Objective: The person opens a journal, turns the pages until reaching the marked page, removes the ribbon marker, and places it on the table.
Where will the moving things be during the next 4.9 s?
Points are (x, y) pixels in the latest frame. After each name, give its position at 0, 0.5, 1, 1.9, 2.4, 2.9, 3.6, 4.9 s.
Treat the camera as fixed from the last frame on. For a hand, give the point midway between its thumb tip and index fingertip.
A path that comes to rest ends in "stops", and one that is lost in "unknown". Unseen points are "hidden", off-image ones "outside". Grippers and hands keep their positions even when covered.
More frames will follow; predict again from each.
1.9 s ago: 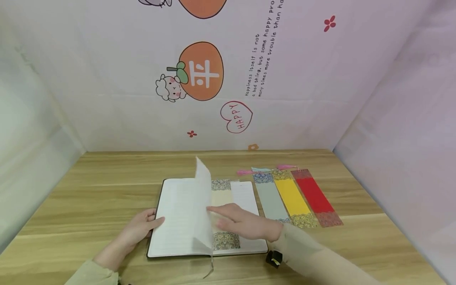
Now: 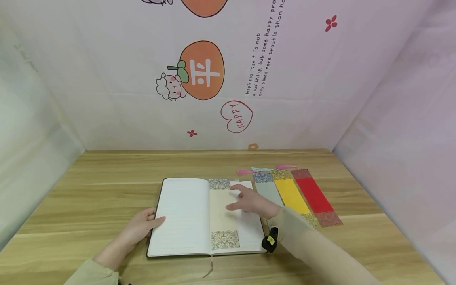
cream bookmark with patterned ends: (223, 213) (221, 212) (218, 212) (231, 207) (242, 210) (293, 186) (337, 192) (336, 194)
right hand: (231, 198) (221, 203) (217, 202) (238, 194) (249, 195) (301, 174) (345, 181) (326, 175)

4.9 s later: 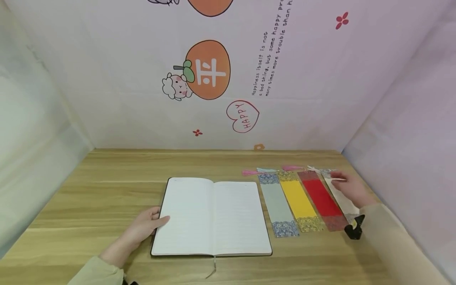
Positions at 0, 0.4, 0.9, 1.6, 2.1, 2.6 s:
black-covered journal: (213, 218) (212, 218) (215, 217) (227, 216) (240, 213) (241, 217)
left hand: (172, 214) (171, 215) (187, 198) (226, 193) (237, 229) (235, 243)
right hand: (334, 178) (290, 186) (243, 188) (229, 181) (256, 190) (267, 208)

